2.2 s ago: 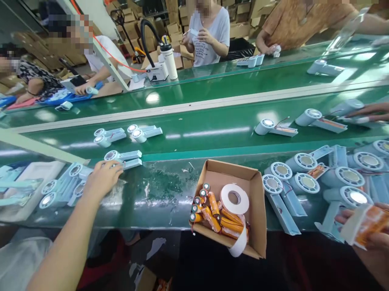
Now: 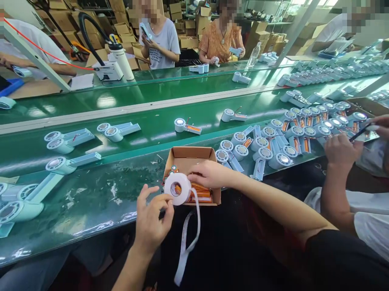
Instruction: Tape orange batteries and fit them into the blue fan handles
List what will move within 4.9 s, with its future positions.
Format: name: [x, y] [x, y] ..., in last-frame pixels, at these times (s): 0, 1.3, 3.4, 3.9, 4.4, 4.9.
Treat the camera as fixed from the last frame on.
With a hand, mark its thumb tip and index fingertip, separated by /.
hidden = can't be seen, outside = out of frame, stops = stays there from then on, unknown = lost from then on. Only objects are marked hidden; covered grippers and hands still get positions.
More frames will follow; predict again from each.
white tape roll: [177, 189] [178, 188] hidden [180, 195] [193, 202] [202, 204]
orange battery: hidden [197, 148] [201, 162] [212, 165] [215, 178] [223, 173]
left hand: [169, 203]/[171, 208] [168, 208]/[175, 192] unknown
right hand: [186, 182]/[189, 188] [189, 151]/[188, 150] [201, 162]/[199, 158] [210, 173]/[196, 167] [217, 194]/[203, 178] [225, 164]/[224, 157]

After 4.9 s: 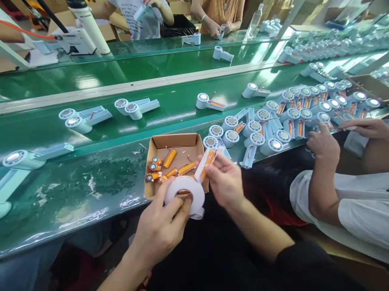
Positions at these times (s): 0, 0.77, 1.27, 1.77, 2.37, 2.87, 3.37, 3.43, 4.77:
white tape roll: [185, 196] [166, 175] stops
blue fan housing: [140, 108] [140, 108] [140, 108] [140, 108] [140, 108] [165, 91] [171, 103] [172, 103] [182, 107]
orange battery: [207, 164] [187, 180] [198, 172] [201, 173] [218, 169] [211, 106] [179, 102] [179, 104] [194, 110]
left hand: [183, 209]/[194, 203] [180, 187]/[186, 182] unknown
right hand: [208, 154]/[209, 146] [194, 182]/[181, 177] [200, 175]/[193, 163] [198, 181]/[193, 167] [212, 179]/[211, 161] [207, 108]/[207, 97] [178, 108]/[176, 100] [177, 110]/[175, 103] [190, 107]/[187, 107]

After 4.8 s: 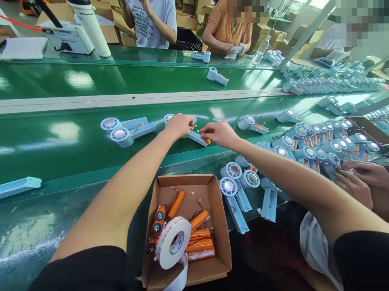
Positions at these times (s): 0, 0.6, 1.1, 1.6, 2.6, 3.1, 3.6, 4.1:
white tape roll: [173, 242] [173, 242] [173, 242] [178, 238] [117, 256] [165, 265] [165, 269] outside
blue fan housing: [194, 137] [199, 136] [196, 134] [224, 151] [278, 185] stops
orange battery: [206, 139] [208, 136] [198, 134] hidden hidden hidden hidden hidden
left hand: [188, 129]/[190, 129] [193, 129]/[195, 129] [196, 127]/[198, 128] [188, 257]/[190, 246] outside outside outside outside
right hand: [201, 136]/[197, 135] [205, 134]/[203, 133] [196, 140]/[198, 137] [221, 158]/[222, 158] [189, 267]/[190, 261] [217, 274]/[211, 287] outside/[190, 254] [263, 225]/[253, 198]

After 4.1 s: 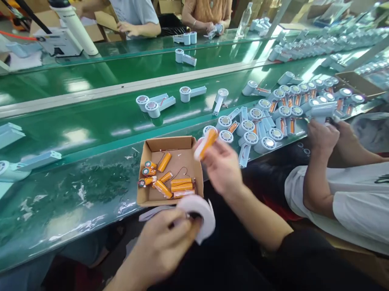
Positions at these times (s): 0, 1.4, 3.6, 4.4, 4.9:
white tape roll: [196, 217] [165, 177] [147, 182] [154, 199] [165, 195]
blue fan housing: [191, 93] [202, 89] [216, 86] stops
orange battery: [207, 144] [205, 90] [224, 89] stops
orange battery: hidden hidden hidden [166, 162] [180, 179]
left hand: [185, 220]/[196, 218] [195, 95]/[196, 96] [141, 195]/[147, 186] [138, 210]/[157, 202] [152, 205]/[167, 197]
right hand: [208, 144]/[209, 135] [204, 98]/[200, 95] [166, 230]/[177, 219] [176, 168]/[171, 168] [182, 193]/[172, 172]

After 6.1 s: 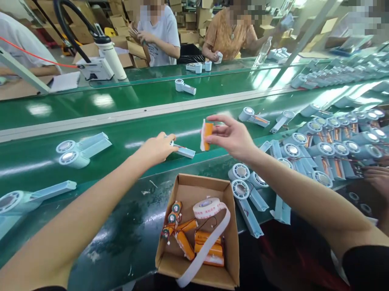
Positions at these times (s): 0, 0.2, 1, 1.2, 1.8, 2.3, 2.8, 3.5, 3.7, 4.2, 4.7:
white tape roll: [207, 209] [207, 209] [207, 209] [207, 209] [217, 225] [197, 284] [158, 287] [173, 288] [192, 289] [204, 281] [220, 270]
blue fan housing: [180, 150] [182, 150] [182, 151] [185, 149] [226, 132] stops
orange battery: [207, 136] [193, 136] [187, 151] [193, 148] [223, 139] stops
orange battery: hidden hidden hidden hidden hidden hidden [177, 217] [233, 286] outside outside [300, 214]
left hand: [163, 153]/[175, 152] [166, 153]/[180, 150] [178, 151]/[187, 147] [181, 150]/[188, 145] [203, 227]/[207, 213] [180, 275]/[188, 256] [155, 289]/[166, 270] outside/[177, 279] outside/[192, 281] outside/[204, 281] outside/[226, 281]
right hand: [205, 142]/[205, 123] [191, 140]/[190, 130] [188, 157]/[188, 150] [189, 157]/[188, 151] [254, 227]/[256, 230] outside [180, 210]/[171, 206] [211, 228]/[197, 202] [228, 259]/[203, 236] [227, 269]/[206, 250] [269, 196]/[265, 174]

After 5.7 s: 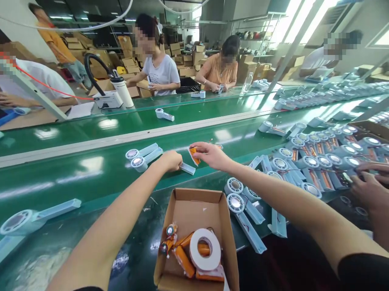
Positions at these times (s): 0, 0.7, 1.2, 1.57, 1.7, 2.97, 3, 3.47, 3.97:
white tape roll: [205, 249] [205, 249] [205, 249] [205, 249] [205, 253] outside outside outside outside
blue fan housing: [184, 167] [182, 166] [183, 165] [196, 176] stops
orange battery: [194, 155] [187, 163] [189, 167] [206, 182] stops
orange battery: hidden hidden hidden hidden hidden [170, 245] [170, 245] [186, 216] hidden
left hand: [177, 170]/[177, 170] [187, 162]/[183, 159] [191, 156]/[187, 152] [194, 170]/[195, 169] [199, 232]/[200, 224] outside outside outside outside
right hand: [192, 157]/[188, 150] [190, 166]/[189, 166] [190, 171]/[189, 169] [204, 173]/[205, 176] [230, 206]/[233, 213] outside/[176, 287] [176, 267]/[171, 257] [189, 212]/[185, 209] unknown

